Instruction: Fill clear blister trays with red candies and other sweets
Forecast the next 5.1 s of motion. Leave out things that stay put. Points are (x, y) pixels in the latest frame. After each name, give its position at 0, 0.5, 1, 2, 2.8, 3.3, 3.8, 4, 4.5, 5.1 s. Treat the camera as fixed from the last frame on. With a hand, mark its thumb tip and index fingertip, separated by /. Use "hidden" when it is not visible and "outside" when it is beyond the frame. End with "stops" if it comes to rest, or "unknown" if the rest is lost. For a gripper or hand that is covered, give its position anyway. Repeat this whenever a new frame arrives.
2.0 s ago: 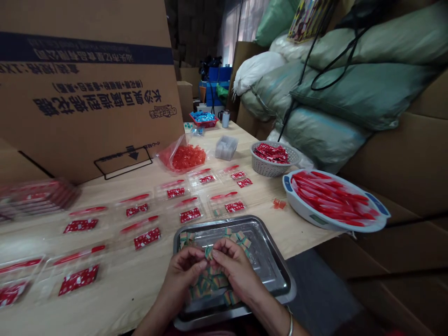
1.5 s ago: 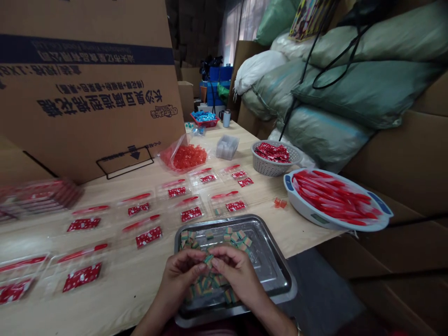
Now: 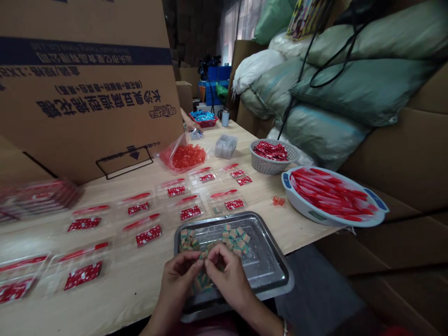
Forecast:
stack of green-and-tan striped candies: (204, 255) (200, 257) (203, 257) (191, 181) (195, 181) stops
left hand: (204, 261)/(201, 255) (203, 260)/(200, 255) (203, 261)/(201, 257) (168, 258)/(163, 244) (172, 258)/(173, 254) (186, 235)/(190, 239) (189, 234)/(195, 238) (197, 242)/(201, 244) (216, 270)/(217, 274) (226, 282)/(230, 293)
right hand: (207, 264)/(209, 267) (216, 246)/(214, 250) (203, 259)/(205, 262) (189, 186)/(190, 186) unknown

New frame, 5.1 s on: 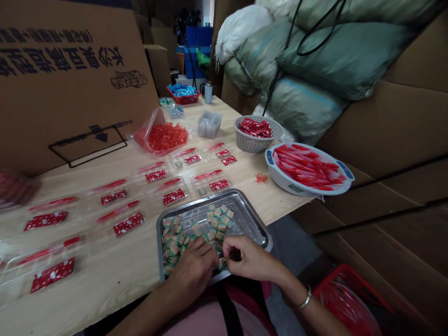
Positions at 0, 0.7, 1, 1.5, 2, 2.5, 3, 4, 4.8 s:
stack of green-and-tan striped candies: hidden (229, 250) (230, 253) (218, 257) (208, 257) (201, 262) (183, 262) (179, 249) (177, 251)
left hand: (211, 258)/(215, 267) (221, 256)/(220, 255) (221, 257)/(222, 256) (219, 260)/(216, 251) (213, 258)/(210, 256) (210, 265)/(209, 261) (193, 262)/(190, 259) (190, 254)/(187, 246) (190, 254)/(189, 248)
right hand: (231, 262)/(227, 262) (237, 254)/(234, 254) (231, 251)/(235, 252) (220, 257)/(221, 257) (211, 257)/(212, 258) (206, 261)/(208, 264) (201, 228)/(199, 233) (193, 250)/(195, 255) (197, 248)/(194, 253)

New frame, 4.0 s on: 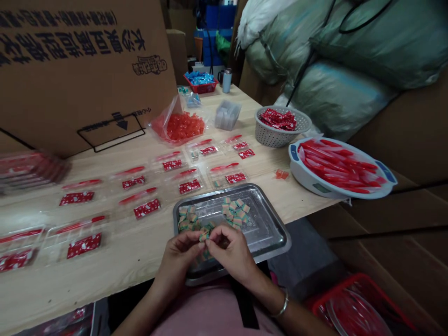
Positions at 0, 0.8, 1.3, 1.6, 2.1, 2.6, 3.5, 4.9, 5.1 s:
stack of green-and-tan striped candies: (204, 237) (204, 239) (202, 226) (199, 220) (226, 148) stops
stack of green-and-tan striped candies: hidden hidden hidden hidden hidden hidden (212, 218) (212, 232) (212, 236)
left hand: (207, 242)/(203, 235) (207, 242)/(204, 236) (205, 231)/(199, 220) (192, 229)/(187, 217) (158, 238)/(150, 230) (183, 225)/(185, 224) (211, 219)/(208, 218) (219, 239)/(217, 239) (218, 240)/(218, 242)
right hand: (209, 239)/(211, 244) (213, 237)/(210, 242) (207, 230)/(202, 228) (209, 210)/(204, 209) (220, 146)/(221, 145) (222, 150)/(224, 146) (218, 216)/(215, 218) (215, 236)/(213, 240) (218, 231)/(214, 235)

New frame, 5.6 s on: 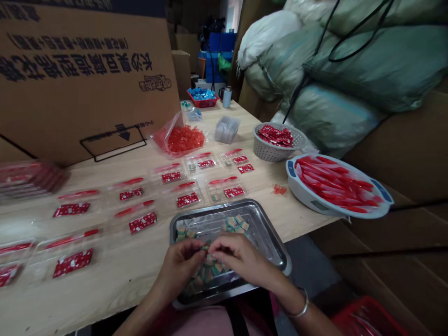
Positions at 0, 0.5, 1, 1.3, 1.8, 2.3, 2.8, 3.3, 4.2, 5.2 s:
stack of green-and-tan striped candies: (206, 249) (207, 255) (196, 251) (172, 242) (164, 211) (168, 206) stops
stack of green-and-tan striped candies: hidden hidden hidden hidden hidden hidden hidden (231, 220) (237, 238) (223, 245)
left hand: (210, 254)/(209, 252) (213, 259)/(209, 255) (201, 254)/(199, 249) (172, 242)/(171, 230) (154, 221)/(160, 216) (170, 215)/(172, 215) (229, 222)/(234, 227) (227, 221)/(229, 224) (239, 241)/(236, 235) (224, 246)/(218, 240)
right hand: (213, 251)/(210, 256) (225, 229)/(224, 232) (202, 255)/(200, 258) (177, 238)/(172, 237) (171, 207)/(167, 208) (238, 204)/(235, 210) (244, 220)/(241, 219) (248, 228)/(246, 226) (239, 235)/(236, 234) (230, 245)/(231, 249)

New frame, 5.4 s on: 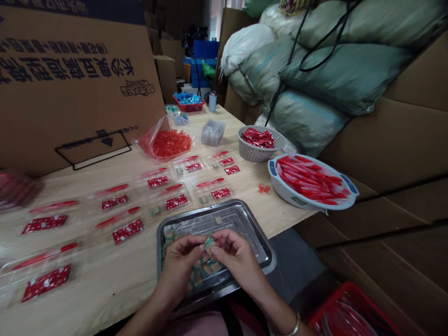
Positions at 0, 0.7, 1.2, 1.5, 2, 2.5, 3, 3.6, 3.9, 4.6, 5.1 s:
stack of green-and-tan striped candies: (209, 244) (210, 256) (210, 262) (200, 254) (194, 249) (174, 255) (149, 185) (143, 187) stops
left hand: (209, 246)/(204, 241) (210, 253)/(208, 250) (212, 271)/(214, 254) (205, 260)/(204, 244) (195, 255)/(192, 241) (174, 263)/(174, 245) (126, 254)/(119, 240) (127, 259)/(123, 247) (130, 261)/(126, 249) (138, 258)/(140, 252) (181, 236)/(184, 243)
right hand: (213, 247)/(214, 243) (216, 257)/(215, 257) (215, 263)/(214, 268) (218, 224)/(215, 228) (198, 253)/(199, 257) (178, 262)/(166, 263) (142, 190)/(141, 190) (135, 189)/(138, 188) (135, 191)/(138, 189) (142, 186)/(143, 187) (214, 233)/(212, 235)

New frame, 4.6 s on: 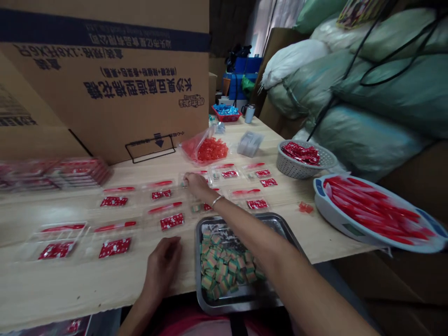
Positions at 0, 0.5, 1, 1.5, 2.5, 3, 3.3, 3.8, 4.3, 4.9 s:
stack of green-and-tan striped candies: hidden hidden hidden hidden (241, 258) (234, 258) (209, 259) (150, 228) (148, 228) (156, 224)
left hand: (182, 244)/(182, 240) (217, 234)/(219, 242) (229, 236)/(230, 239) (242, 255)/(248, 261) (249, 267)/(242, 258) (240, 263)/(234, 257) (210, 259)/(210, 254) (140, 248)/(130, 236) (136, 241)/(143, 232) (158, 231)/(154, 228)
right hand: (185, 182)/(185, 183) (248, 240)/(247, 241) (256, 240)/(254, 239) (257, 242)/(251, 242) (259, 255)/(256, 257) (241, 262)/(234, 264) (211, 255)/(206, 262) (153, 236)/(151, 236) (154, 224)/(149, 225) (260, 221)/(257, 227)

